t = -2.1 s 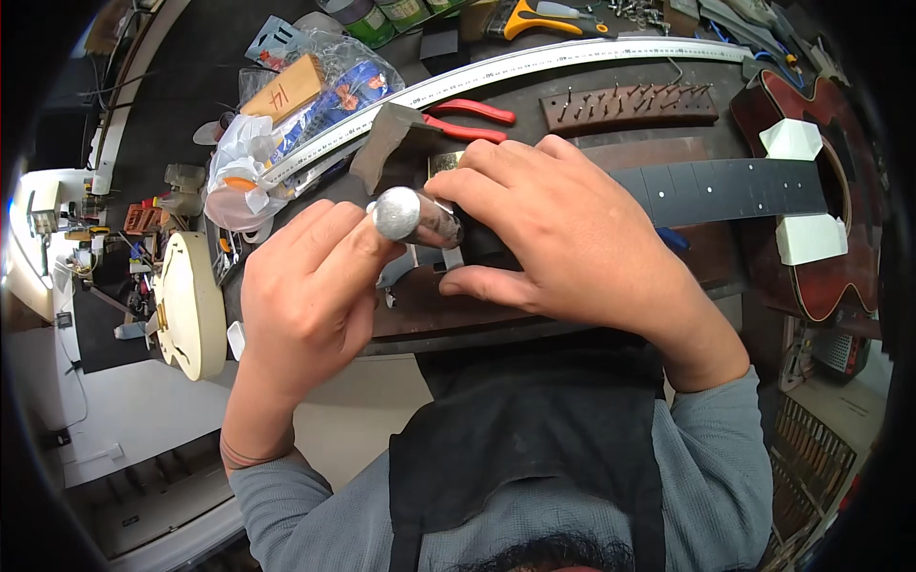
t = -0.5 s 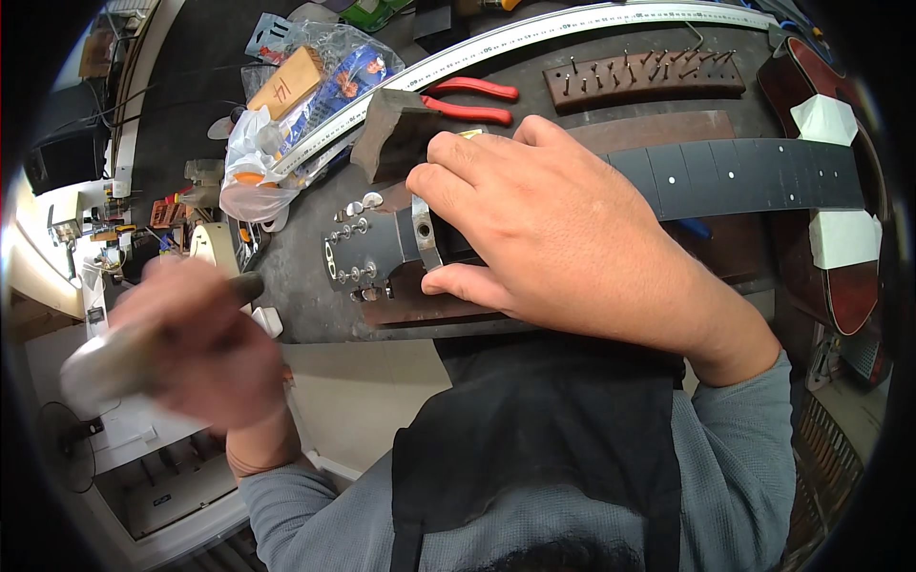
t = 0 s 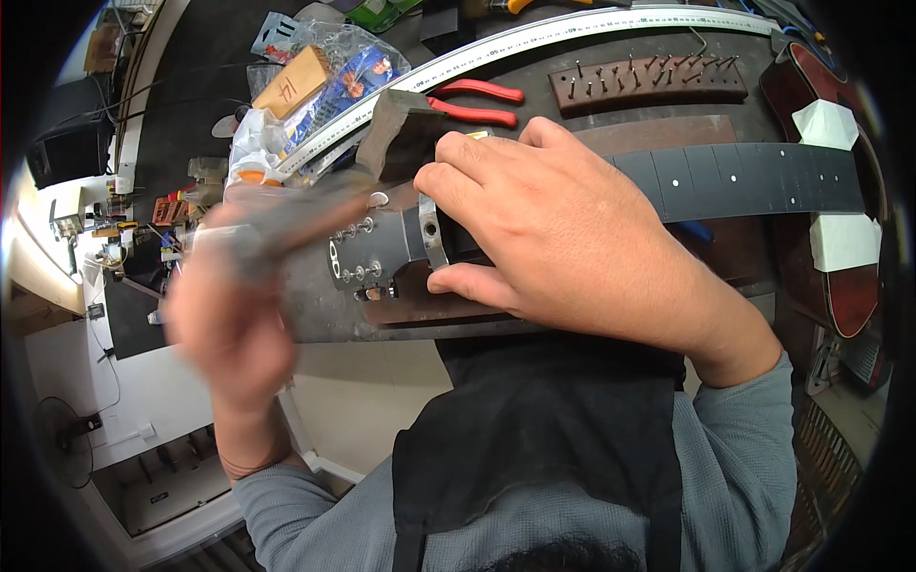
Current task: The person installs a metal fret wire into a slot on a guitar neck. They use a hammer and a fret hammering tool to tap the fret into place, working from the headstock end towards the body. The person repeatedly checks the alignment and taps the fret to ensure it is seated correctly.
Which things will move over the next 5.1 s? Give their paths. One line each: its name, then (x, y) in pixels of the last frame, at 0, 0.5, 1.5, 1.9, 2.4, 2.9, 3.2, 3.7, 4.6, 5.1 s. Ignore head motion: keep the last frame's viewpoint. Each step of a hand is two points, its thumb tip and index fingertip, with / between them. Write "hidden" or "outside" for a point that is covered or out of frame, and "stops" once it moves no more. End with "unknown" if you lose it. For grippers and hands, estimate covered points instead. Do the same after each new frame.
metal hammer with black handle: (272, 236) (355, 237) (127, 360) (172, 240) (305, 240) (295, 263) stops
small metal fret setting tool: (431, 233) (431, 246) (428, 234) (439, 225) (576, 334) (566, 253) stops
dark red acoustic guitar with black fretboard: (677, 182) (677, 182) (677, 182) (677, 182) (677, 182) (682, 156) (642, 110) outside hidden hidden
left hand: (249, 256)/(262, 232) (346, 256)/(370, 225) (141, 349)/(184, 334) (165, 245)/(177, 205) (305, 249)/(301, 237) (365, 281)/(343, 229) (342, 272)/(310, 234) (146, 360)/(98, 348) unknown
right hand: (463, 278)/(445, 192) (462, 280)/(443, 198) (462, 277)/(446, 196) (457, 272)/(436, 183) (560, 383)/(576, 289) (603, 274)/(610, 249) (615, 205)/(569, 153) unknown

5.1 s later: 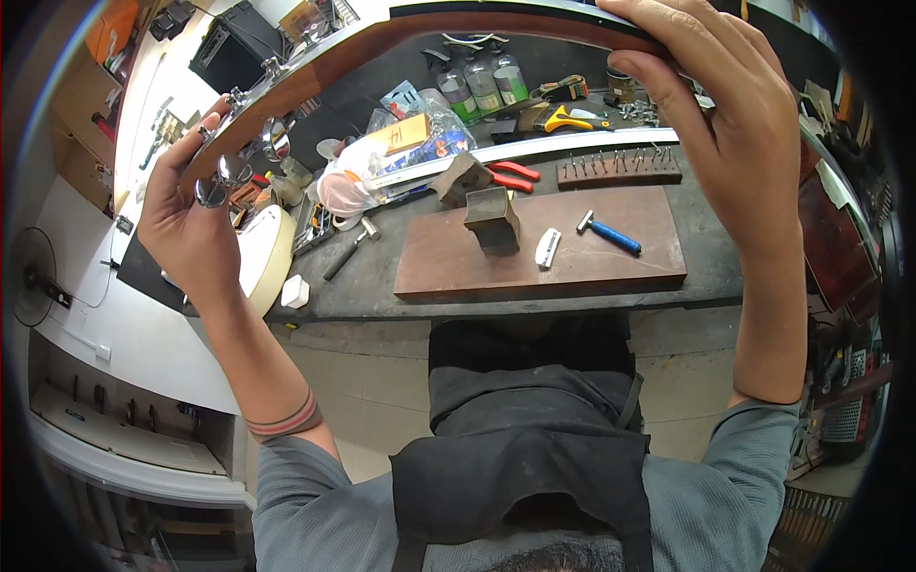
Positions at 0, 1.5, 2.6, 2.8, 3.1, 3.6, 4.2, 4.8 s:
dark red acoustic guitar with black fretboard: (580, 17) outside (659, 142) (697, 153) (713, 147) (730, 176) (740, 195) (712, 193)
left hand: (221, 157)/(209, 124) (215, 155)/(210, 93) (284, 217)/(255, 197) (297, 223)/(262, 199) (286, 222)/(241, 182) (258, 277)/(213, 236) (274, 303)/(222, 261) (273, 300)/(238, 263)
right hand: (621, 69)/(619, 5) (528, 10)/outside (543, 157)/(498, 64) (550, 163)/(514, 66) (560, 146)/(544, 74) (578, 184)/(563, 122) (587, 201)/(567, 178) (562, 218)/(562, 180)

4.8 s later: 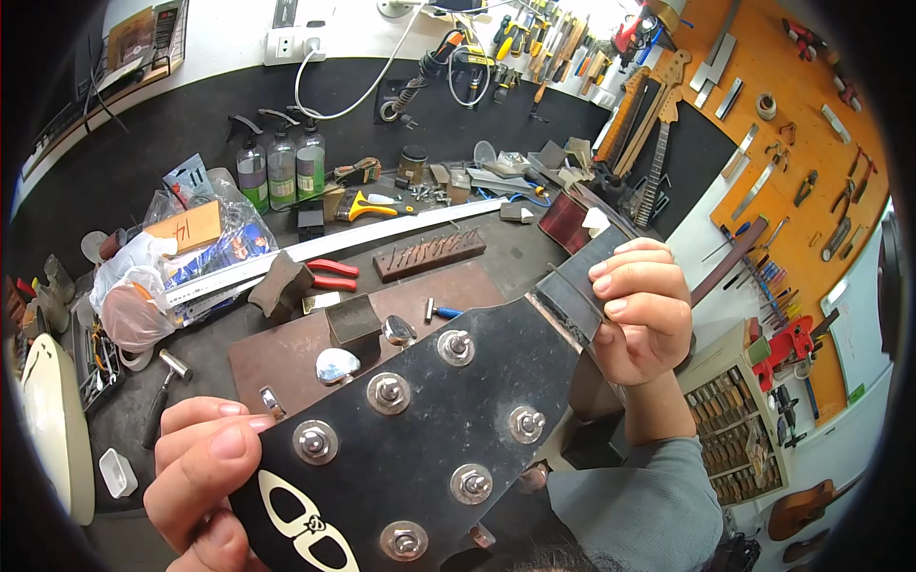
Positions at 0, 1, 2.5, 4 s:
small metal fret setting tool: (408, 343) (408, 343) (409, 357) (367, 300)
dark red acoustic guitar with black fretboard: (587, 272) (520, 307) (416, 300) (416, 300)
left hand: (287, 559)/(215, 548) (246, 485)/(191, 457) (267, 362)/(244, 324) (343, 356)/(333, 293)
right hand: (578, 325)/(614, 304) (498, 334)/(493, 262) (421, 377)/(398, 339) (376, 325)/(352, 289)

